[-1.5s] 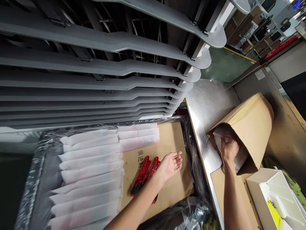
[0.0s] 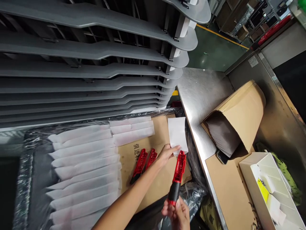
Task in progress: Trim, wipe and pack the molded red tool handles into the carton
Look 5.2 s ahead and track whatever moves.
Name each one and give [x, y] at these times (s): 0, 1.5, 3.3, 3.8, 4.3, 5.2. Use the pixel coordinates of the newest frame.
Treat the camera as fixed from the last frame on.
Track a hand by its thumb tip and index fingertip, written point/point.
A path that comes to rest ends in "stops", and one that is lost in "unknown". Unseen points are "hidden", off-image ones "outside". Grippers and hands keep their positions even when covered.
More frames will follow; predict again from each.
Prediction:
red and black tool handle: [151, 160] [151, 160] [151, 160] [151, 160] [151, 160] [156, 176]
white protective sleeve: [177, 134] [179, 163] [135, 142] stops
white protective sleeve: hidden hidden hidden [213, 134] [204, 129] [171, 128]
left hand: [182, 147]/[181, 146] [181, 165]/[178, 173] [128, 142]/[134, 142] [153, 150]/[152, 148] [179, 139]/[187, 149] [169, 139]/[169, 140]
right hand: [177, 200]/[169, 200] [190, 183]/[191, 177] [192, 174]/[191, 172] [216, 123]/[222, 122] [206, 137]/[205, 137] [155, 190]/[153, 194]

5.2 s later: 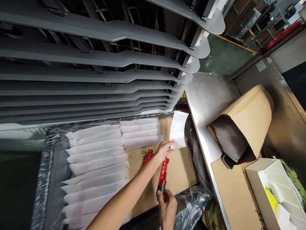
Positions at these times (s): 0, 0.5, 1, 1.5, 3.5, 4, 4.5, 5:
red and black tool handle: [163, 176] [186, 180] [193, 189] [193, 190] hidden hidden hidden hidden
red and black tool handle: [148, 158] [148, 158] [148, 158] [148, 158] [148, 158] [148, 158] [148, 158] [183, 183]
white protective sleeve: [178, 130] [189, 140] [193, 159] [188, 173] [144, 149] stops
white protective sleeve: hidden hidden hidden hidden [221, 132] [217, 132] [169, 142] [173, 140]
left hand: [175, 141]/[175, 141] [188, 153]/[186, 154] [190, 172]/[192, 167] [188, 180]/[187, 182] [149, 156]/[150, 156] [179, 148]/[187, 153] [175, 148]/[176, 149] [172, 148]/[173, 150]
right hand: [161, 191]/[158, 194] [180, 194]/[181, 197] [190, 195]/[202, 189] [201, 192]/[198, 189] [222, 128]/[223, 130] [219, 132]/[216, 135] [172, 181]/[176, 182] [178, 196]/[180, 195]

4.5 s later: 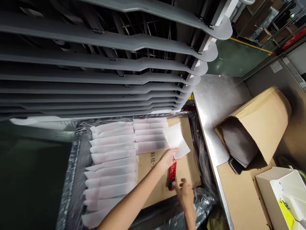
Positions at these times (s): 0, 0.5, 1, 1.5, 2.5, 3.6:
red and black tool handle: [172, 174] [188, 180] [186, 184] [185, 182] [191, 200] hidden
white protective sleeve: [176, 141] [180, 140] [182, 144] [184, 162] [189, 191] [151, 157]
left hand: [181, 147]/[183, 148] [179, 147]/[180, 149] [185, 158]/[186, 156] [184, 170]/[183, 174] [183, 176]/[192, 200] [147, 161]/[150, 163]
right hand: [178, 180]/[182, 181] [183, 194]/[185, 195] [183, 196]/[187, 192] [196, 185]/[195, 182] [199, 202]/[195, 209] [184, 205]/[181, 205]

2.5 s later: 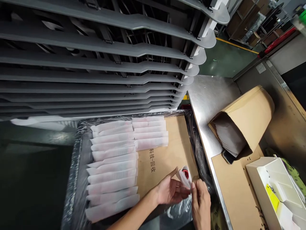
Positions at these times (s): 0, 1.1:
white protective sleeve: [185, 178] [150, 153]
left hand: [180, 167]/[188, 186] [146, 156]/[149, 159]
right hand: [194, 184]/[191, 192] [181, 190]/[179, 192]

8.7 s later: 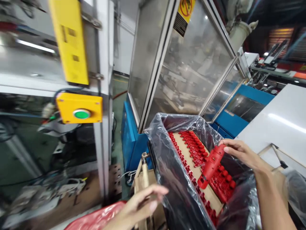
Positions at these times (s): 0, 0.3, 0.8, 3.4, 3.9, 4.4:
red molded tool handle: [212, 166] [174, 193] [125, 214] hidden hidden hidden
left hand: [157, 202]/[164, 193] [166, 183]/[185, 186] [119, 206]/[147, 200] unknown
right hand: [222, 148]/[219, 150] [189, 162]/[184, 161] [147, 179]/[143, 174] unknown

